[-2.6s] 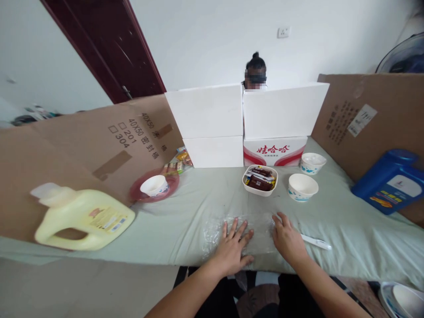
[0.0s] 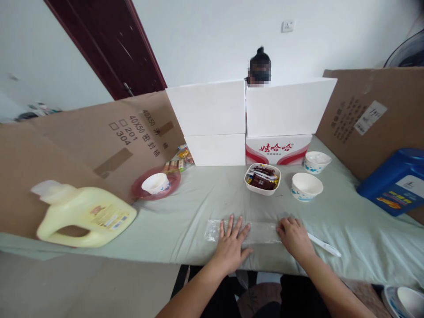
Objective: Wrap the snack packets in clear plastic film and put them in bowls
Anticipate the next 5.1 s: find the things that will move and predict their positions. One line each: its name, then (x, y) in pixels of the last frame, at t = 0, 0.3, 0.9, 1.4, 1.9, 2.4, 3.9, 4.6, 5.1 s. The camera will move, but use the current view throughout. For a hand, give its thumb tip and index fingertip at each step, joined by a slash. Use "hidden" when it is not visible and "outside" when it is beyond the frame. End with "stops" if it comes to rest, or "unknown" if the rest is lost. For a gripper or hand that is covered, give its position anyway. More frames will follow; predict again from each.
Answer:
clear plastic film: (246, 232) (240, 232) (257, 229) (257, 224) (256, 222) (255, 224) (249, 220) (300, 183) hidden
left hand: (251, 250)/(251, 226) (270, 264)/(264, 236) (255, 235)/(258, 238) (251, 226)/(249, 212) (256, 227)/(258, 228) (252, 229)/(257, 222) (244, 214)/(244, 216) stops
right hand: (280, 227)/(281, 227) (275, 232)/(277, 237) (263, 247)/(263, 223) (263, 232)/(262, 219) (260, 257)/(254, 245) (260, 235)/(257, 237) (251, 221)/(250, 222) (298, 184)/(300, 182) (291, 193)/(292, 190)

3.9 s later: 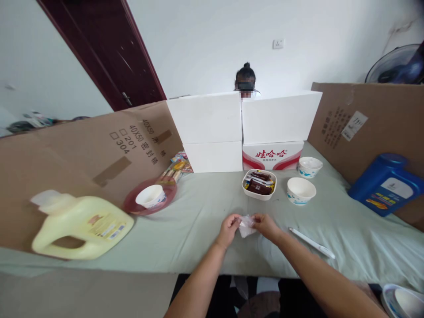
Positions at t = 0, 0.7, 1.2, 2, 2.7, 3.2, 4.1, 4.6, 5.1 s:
clear plastic film: (247, 225) (295, 188) hidden hidden hidden hidden hidden hidden hidden
white tray of snack packets: (259, 184) (259, 184) (259, 184) (259, 183) (313, 166) (339, 195) (318, 161) (309, 162) (293, 162)
left hand: (243, 219)/(243, 221) (243, 220)/(242, 221) (243, 219)/(242, 221) (243, 219)/(242, 221) (244, 219)/(242, 221) (246, 220)/(244, 221) (243, 223)/(246, 224) (215, 216)/(217, 208) (160, 212)/(164, 209)
right hand: (249, 226)/(249, 228) (294, 188)/(295, 186) (287, 197)/(288, 195) (261, 201)/(263, 196) (328, 184)/(326, 186) (356, 208)/(354, 212) (313, 167)/(312, 172) unknown

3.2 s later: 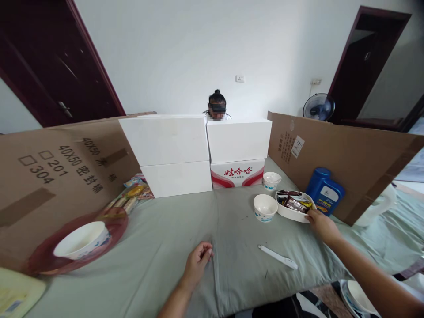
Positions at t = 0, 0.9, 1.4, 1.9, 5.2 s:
white tray of snack packets: (295, 205) (278, 176) stops
left hand: (213, 248)/(212, 250) (212, 252)/(215, 252) (176, 252)/(179, 240) (95, 263)/(103, 256) (145, 191)/(137, 186)
right hand: (308, 215)/(307, 218) (274, 181)/(274, 185) unknown

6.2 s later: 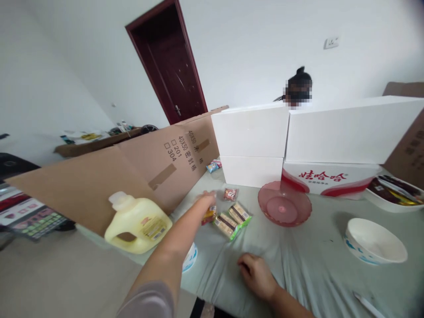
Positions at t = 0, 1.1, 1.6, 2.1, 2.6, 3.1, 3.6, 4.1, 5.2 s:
green-edged biscuit packet: (239, 215) (295, 295) (299, 279) (304, 287) (305, 287) (311, 295) (301, 286) (308, 292) (312, 276)
clear plastic film: hidden (306, 304) (305, 280) (310, 290) (308, 287) (291, 286) (297, 278) (299, 276) (284, 286)
white utility knife: (368, 306) (368, 306) (368, 306) (364, 301) (328, 294) outside stops
left hand: (221, 198)/(219, 193) (296, 290)/(305, 279) (301, 300)/(311, 288) (308, 314)/(316, 293) (308, 316)/(315, 299) (253, 262)/(251, 260) (281, 279)/(284, 269) (278, 279)/(284, 281) (290, 315)/(282, 269)
right hand: (243, 268)/(236, 267) (317, 309)/(315, 284) (313, 301)/(310, 281) (382, 317)/(367, 302) (357, 311)/(331, 295) (353, 314)/(337, 299) (326, 303)/(318, 300) (341, 298)/(333, 296) (330, 299)/(313, 268)

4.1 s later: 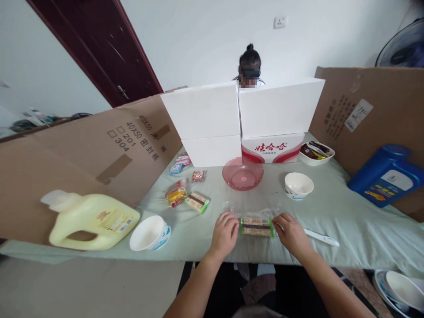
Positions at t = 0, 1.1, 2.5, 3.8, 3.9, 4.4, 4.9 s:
green-edged biscuit packet: (257, 227) (262, 218) (243, 181) stops
clear plastic film: (250, 219) (243, 231) (249, 235) (251, 232) (251, 232) (249, 234) (246, 237)
left hand: (236, 225)/(240, 225) (247, 246)/(241, 220) (232, 268)/(233, 265) (221, 228)/(224, 224) (221, 227)/(222, 220) (264, 254)/(263, 227) (228, 238)/(224, 218)
right hand: (275, 223)/(272, 224) (271, 227)/(262, 212) (288, 261)/(285, 259) (282, 235)/(277, 226) (283, 236)/(278, 227) (283, 234)/(280, 224) (271, 252)/(269, 227)

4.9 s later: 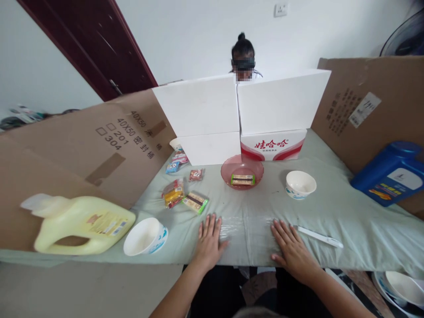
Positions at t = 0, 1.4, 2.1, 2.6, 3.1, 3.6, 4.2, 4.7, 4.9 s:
left hand: (228, 240)/(223, 220) (219, 224)/(219, 224) (264, 258)/(264, 231) (267, 245)/(268, 242) (250, 240)/(255, 242) (235, 223)/(235, 215) (241, 220)/(243, 215) (246, 232)/(250, 230) (246, 235)/(250, 232)
right hand: (272, 255)/(270, 228) (278, 225)/(281, 225) (286, 226)/(287, 229) (269, 230)/(267, 224) (260, 259)/(254, 236) (255, 244)/(252, 227) (252, 254)/(248, 237) (255, 267)/(244, 248) (259, 259)/(252, 253)

